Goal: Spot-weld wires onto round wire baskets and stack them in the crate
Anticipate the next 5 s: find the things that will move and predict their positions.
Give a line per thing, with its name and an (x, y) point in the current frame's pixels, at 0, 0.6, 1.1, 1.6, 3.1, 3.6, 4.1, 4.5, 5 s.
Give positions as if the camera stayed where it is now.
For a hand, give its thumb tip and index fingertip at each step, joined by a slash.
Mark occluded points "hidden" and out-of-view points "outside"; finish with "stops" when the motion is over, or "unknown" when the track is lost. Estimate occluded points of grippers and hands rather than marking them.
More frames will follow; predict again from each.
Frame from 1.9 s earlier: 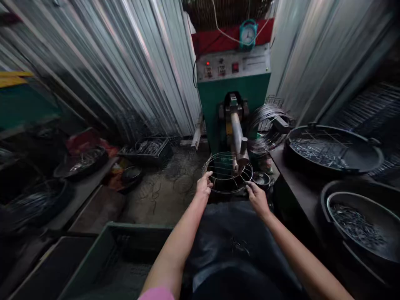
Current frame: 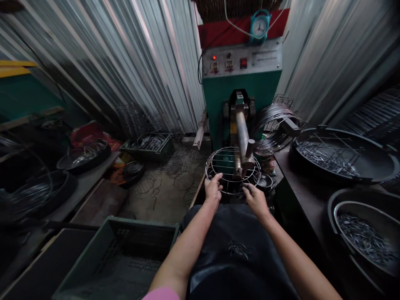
left hand: (222, 174)/(212, 177) (222, 174)/(213, 179) (218, 172)/(214, 178) (217, 161)/(213, 165) (210, 166)/(207, 173) (210, 168)/(207, 174) (211, 169)/(208, 173) (211, 171)/(206, 175) (211, 173)/(207, 176)
right hand: (243, 187)/(239, 186) (243, 187)/(240, 186) (248, 189)/(245, 185) (248, 247)/(244, 245) (260, 243)/(258, 242) (256, 257)/(253, 258) (254, 252)/(251, 254) (264, 254)/(259, 251) (274, 247)/(271, 241)

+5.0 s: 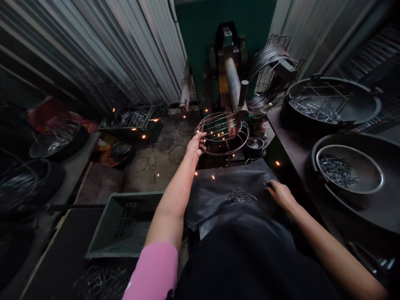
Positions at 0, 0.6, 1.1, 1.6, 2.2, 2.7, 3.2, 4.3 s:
short bent wire piece: hidden hidden (260, 179) (244, 142) (240, 138) (240, 137) (240, 138) hidden
right hand: (266, 189)/(263, 185) (253, 193)/(250, 195) (261, 183)/(257, 181) (246, 145)/(243, 145) (239, 141)/(237, 141) (241, 140)/(238, 141) (240, 140)/(238, 140) (246, 193)/(242, 195)

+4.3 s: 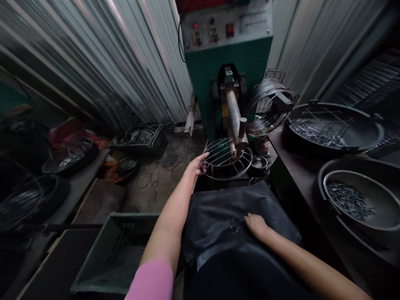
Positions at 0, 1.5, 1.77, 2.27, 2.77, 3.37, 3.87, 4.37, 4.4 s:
short bent wire piece: hidden (253, 180) (242, 169) (241, 166) (240, 162) hidden hidden hidden hidden
right hand: (249, 221)/(245, 223) (257, 183)/(256, 182) (240, 171)/(238, 171) (240, 169)/(239, 169) (240, 164)/(239, 166) (253, 215)/(249, 212) (241, 222)/(239, 223) (261, 214)/(257, 210) (261, 211)/(257, 209)

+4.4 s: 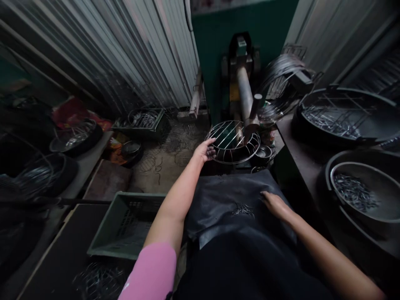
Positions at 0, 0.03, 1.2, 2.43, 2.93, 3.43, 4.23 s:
round wire basket: (233, 142) (234, 142) (232, 138) (235, 142) (233, 145) (240, 154) (243, 158)
left hand: (215, 137)/(212, 142) (215, 137)/(212, 142) (216, 139)/(210, 144) (218, 131)/(209, 131) (234, 129)/(227, 126) (238, 156)/(232, 152) unknown
right hand: (264, 200)/(260, 197) (264, 198)/(260, 195) (247, 153)/(245, 154) (260, 171)/(261, 163) (268, 183)/(265, 182) (260, 153)/(258, 152) (253, 160)/(253, 163)

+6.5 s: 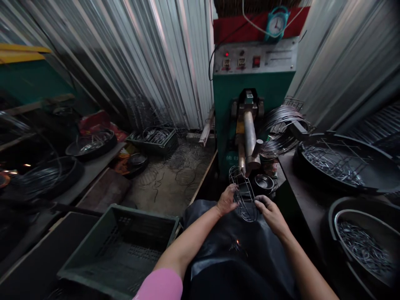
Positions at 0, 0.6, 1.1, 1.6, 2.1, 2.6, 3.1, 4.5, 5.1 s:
left hand: (240, 201)/(241, 190) (240, 199)/(240, 185) (241, 196)/(239, 181) (242, 198)/(238, 182) (241, 191)/(236, 177) (241, 188)/(235, 176) (238, 188)/(233, 180) (237, 184)/(237, 188) (236, 200)/(239, 189)
right hand: (254, 199)/(253, 200) (253, 192)/(252, 192) (253, 188)/(252, 190) (255, 200)/(254, 201) (251, 184)/(249, 182) (253, 186)/(252, 188) (254, 190)/(250, 187) (253, 186)/(251, 186) (257, 202)/(255, 203)

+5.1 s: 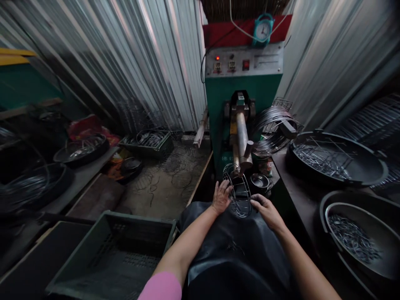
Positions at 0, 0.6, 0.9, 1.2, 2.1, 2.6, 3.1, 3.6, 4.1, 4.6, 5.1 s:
left hand: (232, 199)/(234, 188) (230, 195)/(233, 185) (235, 198)/(232, 186) (235, 196)/(231, 182) (238, 198)/(231, 182) (238, 193)/(230, 179) (236, 191)/(229, 178) (234, 192)/(231, 185) (233, 190)/(230, 184) (233, 186)/(232, 187) (232, 187)/(232, 190)
right hand: (251, 200)/(249, 201) (249, 195)/(248, 195) (250, 191)/(248, 193) (246, 183)/(245, 185) (251, 199)/(251, 201) (247, 187)/(247, 188) (247, 188)/(247, 189) (249, 192)/(249, 194) (246, 192)/(247, 193) (245, 186)/(245, 188) (248, 193)/(247, 194)

